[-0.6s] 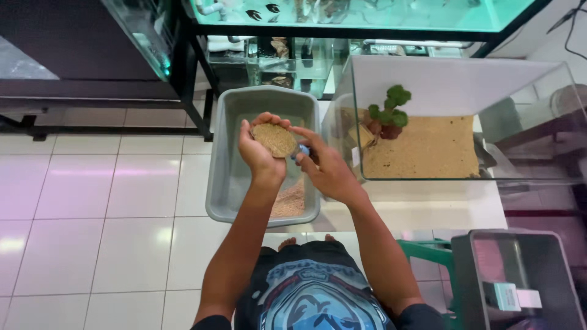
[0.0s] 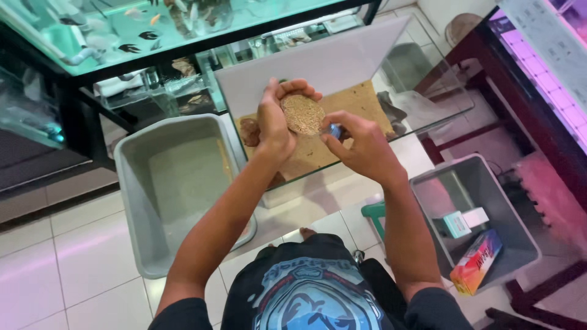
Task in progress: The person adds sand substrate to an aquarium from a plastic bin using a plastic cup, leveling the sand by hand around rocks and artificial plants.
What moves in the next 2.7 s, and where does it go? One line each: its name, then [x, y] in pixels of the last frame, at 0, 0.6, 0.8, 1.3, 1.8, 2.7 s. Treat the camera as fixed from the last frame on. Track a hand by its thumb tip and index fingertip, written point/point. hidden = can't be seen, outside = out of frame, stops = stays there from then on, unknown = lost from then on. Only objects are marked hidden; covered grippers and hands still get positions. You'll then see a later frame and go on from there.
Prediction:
clear plastic sand cup with blue end: [306, 116] [367, 116] [354, 126] [322, 133] [305, 150] [301, 152]
left hand: [273, 79]/[304, 84] [345, 141]/[352, 145] [336, 132]/[345, 129] [298, 124]/[310, 120] [293, 127]/[299, 123] [290, 128]/[295, 126]
right hand: [323, 137]/[324, 124] [384, 126]/[381, 120] [371, 130]/[366, 127] [342, 130]/[337, 130] [325, 147]/[321, 146] [318, 153]/[316, 149]

